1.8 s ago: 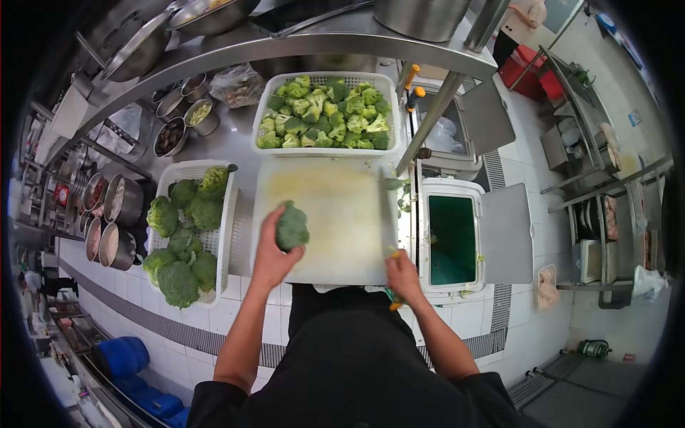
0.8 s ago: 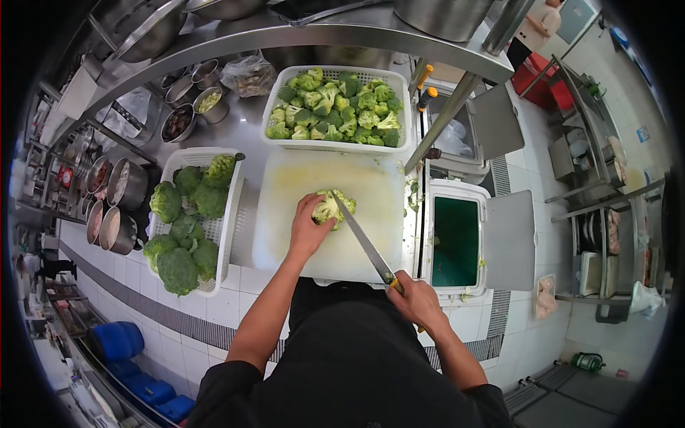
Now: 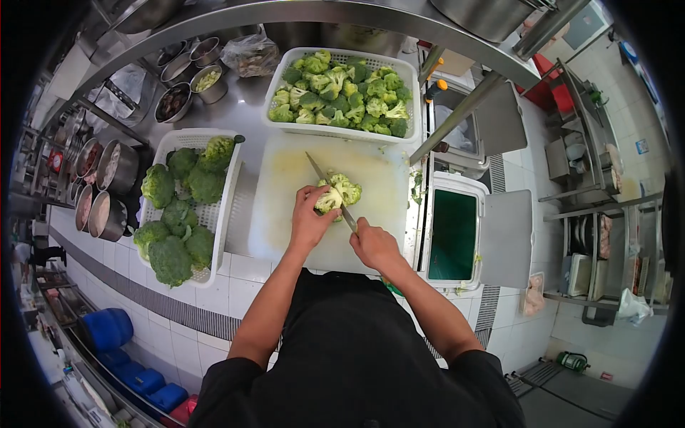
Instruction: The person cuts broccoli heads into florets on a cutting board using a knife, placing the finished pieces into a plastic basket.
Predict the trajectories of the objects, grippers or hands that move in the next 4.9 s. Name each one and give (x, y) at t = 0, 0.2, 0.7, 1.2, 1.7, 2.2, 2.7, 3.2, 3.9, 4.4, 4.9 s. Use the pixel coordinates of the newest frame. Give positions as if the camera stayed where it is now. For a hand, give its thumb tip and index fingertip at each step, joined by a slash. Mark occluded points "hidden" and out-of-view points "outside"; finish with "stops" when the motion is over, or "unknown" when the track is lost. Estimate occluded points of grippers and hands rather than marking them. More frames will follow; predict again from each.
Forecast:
knife with yellow handle: (339, 201) (342, 205) (367, 247) (362, 250) (353, 236) (370, 246) (360, 242) (351, 232) (348, 239) (342, 241) (350, 242)
broccoli half: hidden (322, 197) (309, 195) (311, 194) (312, 192) (312, 190) (310, 191) (312, 189) (296, 199) (293, 200) (289, 210)
left hand: (337, 212)/(326, 187) (325, 211)/(320, 178) (301, 207)/(305, 180) (303, 206)/(306, 182) (294, 211)/(301, 183) (306, 199)/(308, 177) (308, 202)/(311, 181) (309, 200)/(312, 177) (289, 204)/(289, 188) (290, 206)/(289, 191) (286, 209)/(292, 191)
right hand: (355, 236)/(365, 233) (359, 238)/(367, 235) (392, 286)/(400, 281) (395, 288)/(401, 282) (390, 266)/(397, 260) (397, 286)/(405, 279) (387, 282)/(395, 275) (375, 259)/(382, 255) (377, 276)/(386, 269) (372, 275)/(380, 269) (381, 271)/(389, 264)

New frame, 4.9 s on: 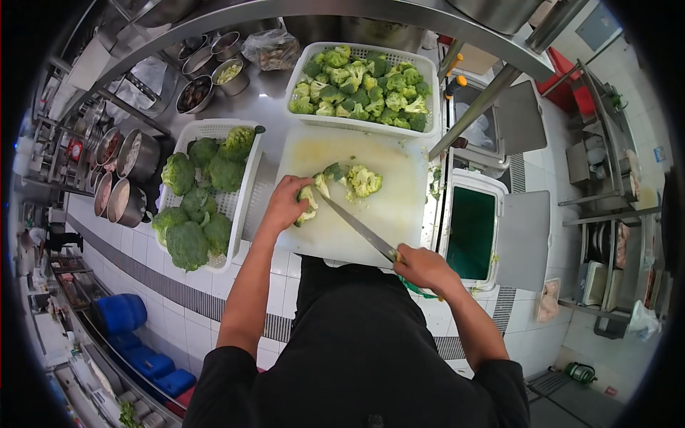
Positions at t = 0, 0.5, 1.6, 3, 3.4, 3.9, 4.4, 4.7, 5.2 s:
knife with yellow handle: (366, 233) (392, 228) (387, 238) (406, 241) (415, 236) (420, 229) (427, 240) (423, 242) (407, 233)
broccoli half: (307, 200) (339, 172) (341, 188) (352, 185) (323, 99) hidden hidden hidden hidden
left hand: (305, 199)/(310, 182) (333, 175)/(340, 158) (330, 188)/(339, 171) (346, 188)/(353, 174) (324, 109)/(319, 88) (308, 215)/(320, 198) (328, 124)/(317, 96) (337, 106)/(337, 75) (351, 191)/(361, 174)
right hand: (396, 264)/(404, 258) (412, 270)/(420, 267) (409, 281)/(419, 277) (426, 288)/(435, 285) (431, 284)/(439, 280) (434, 276)/(442, 276) (432, 287)/(439, 286) (429, 285)/(436, 286) (421, 282)/(430, 278)

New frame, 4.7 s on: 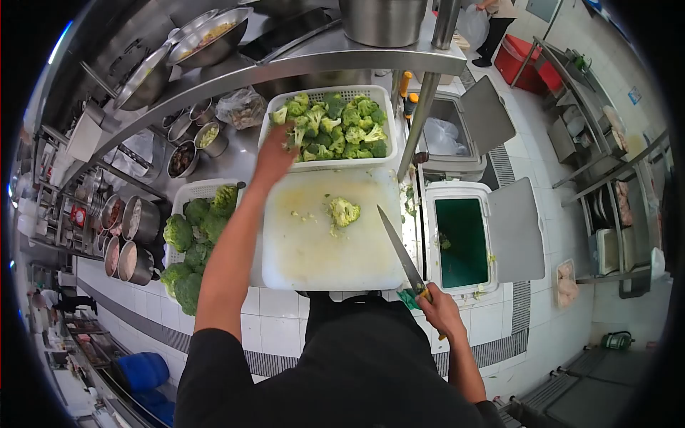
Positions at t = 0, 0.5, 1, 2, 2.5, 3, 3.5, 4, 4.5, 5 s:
knife with yellow handle: (405, 258) (385, 253) (395, 265) (391, 262) (380, 266) (380, 265) (423, 260) (399, 258) (307, 252) (434, 242)
small broccoli head: (344, 211) (335, 211) (351, 219) (343, 225) (342, 228) (349, 225) (356, 219) (298, 111) hidden hidden
left hand: (298, 153)/(292, 125) (329, 226)/(334, 208) (342, 229)/(351, 212) (331, 249)/(330, 230) (333, 240)/(335, 221) (318, 241)/(325, 218) (343, 229)/(363, 210) (308, 125)/(306, 101) (281, 237)/(280, 230) (310, 271)/(305, 254)
right hand: (418, 298)/(427, 297) (407, 295)/(416, 290) (417, 306)/(426, 300) (412, 296)/(422, 291) (410, 302)/(420, 295) (412, 299)/(421, 292) (441, 305)/(452, 302) (421, 299)/(430, 293) (327, 273)/(334, 268) (439, 276)/(443, 274)

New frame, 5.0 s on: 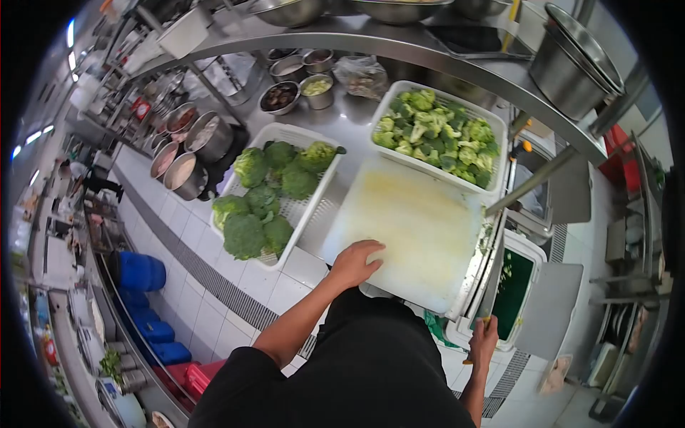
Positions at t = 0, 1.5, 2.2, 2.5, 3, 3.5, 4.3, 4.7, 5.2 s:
knife with yellow handle: (490, 287) (425, 264) (401, 220) (426, 203) (418, 210) (425, 201) (414, 206) (408, 208) (415, 224)
large broccoli head: (244, 235) (399, 233) (407, 243) (404, 240) (395, 234) (402, 236) (398, 229) (407, 227) (403, 234)
left hand: (376, 264)/(378, 245) (395, 251)/(397, 233) (394, 256)/(401, 244) (395, 251)/(396, 234) (386, 242)/(379, 229) (389, 248)/(394, 233) (388, 245)/(395, 228) (391, 242)/(393, 226) (389, 251)/(385, 236)
right hand: (480, 319)/(483, 318) (430, 309)/(437, 301) (417, 258)/(423, 255) (426, 255)/(431, 255) (416, 253)/(421, 252) (416, 257)/(423, 251) (413, 251)/(419, 248) (415, 245)/(421, 240) (428, 271)/(434, 270)

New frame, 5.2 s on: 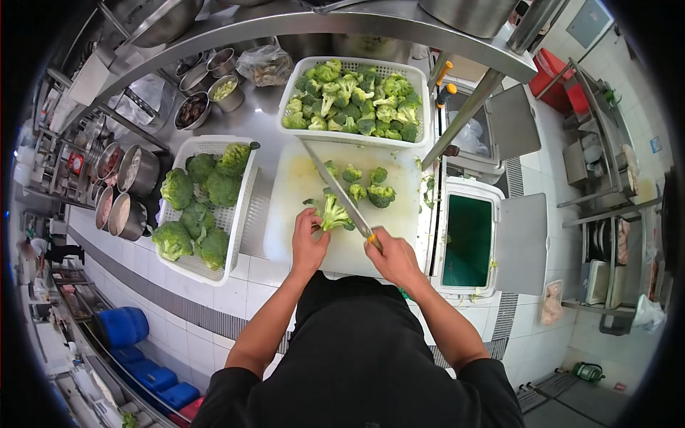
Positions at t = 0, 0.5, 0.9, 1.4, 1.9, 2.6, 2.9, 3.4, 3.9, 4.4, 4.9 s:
knife with yellow handle: (342, 198) (357, 236) (332, 222) (456, 233) (424, 262) (424, 257) stops
large broccoli head: (336, 211) (336, 206) (350, 204) stops
broccoli floret cluster: (381, 195) (381, 195) (381, 195) (388, 197) (398, 201) (404, 199) (405, 199) (407, 203) hidden hidden hidden
broccoli stalk piece: hidden (330, 225) (314, 226) (463, 238) stops
left hand: (328, 232)/(319, 218) (333, 232)/(325, 220) (312, 235)/(305, 225) (382, 209)/(379, 196) (388, 204)/(397, 190) (397, 208)/(401, 190) (397, 207)/(403, 189) (397, 203)/(415, 193) (350, 165)/(351, 148) (371, 190)/(379, 174) (353, 69)/(355, 51)
right hand: (369, 242)/(377, 239) (388, 268)/(396, 263) (359, 245)/(365, 241) (449, 267)/(448, 271) (432, 306)/(440, 307) (432, 300)/(440, 300) (430, 288)/(439, 286) (437, 302)/(446, 300) stops

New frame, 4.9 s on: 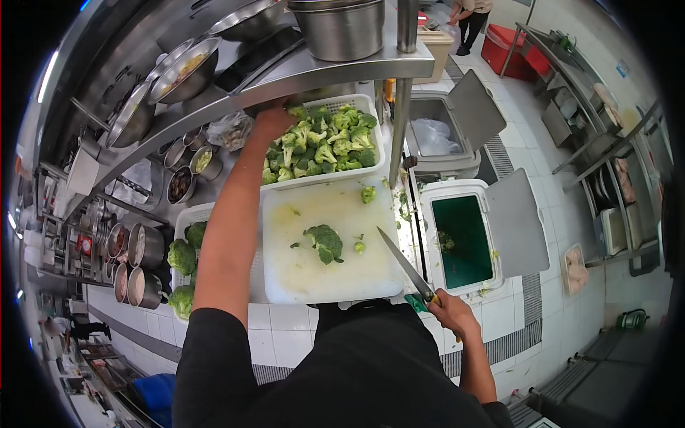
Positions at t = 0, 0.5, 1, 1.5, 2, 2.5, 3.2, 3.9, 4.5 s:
knife with yellow handle: (407, 266) (410, 269) (406, 263) (395, 258) (366, 277) (353, 265) (319, 293) (384, 259) (358, 263)
large broccoli head: (325, 242) (325, 242) (325, 242) (323, 234) (313, 223) (311, 227) (320, 204) (322, 236) (321, 234)
left hand: (296, 119)/(294, 101) (357, 201)/(365, 193) (355, 242)/(363, 231) (321, 248)/(325, 227) (313, 230)/(308, 210) (308, 254)/(301, 250) (316, 215)/(319, 195) (321, 242)/(309, 224) (322, 247)/(313, 228)
right hand: (430, 305)/(439, 304) (433, 306)/(440, 306) (428, 298)/(437, 297) (416, 294)/(425, 291) (400, 308)/(410, 304) (384, 290)/(391, 284) (347, 310)/(352, 301) (400, 288)/(408, 282) (388, 301)/(397, 293)

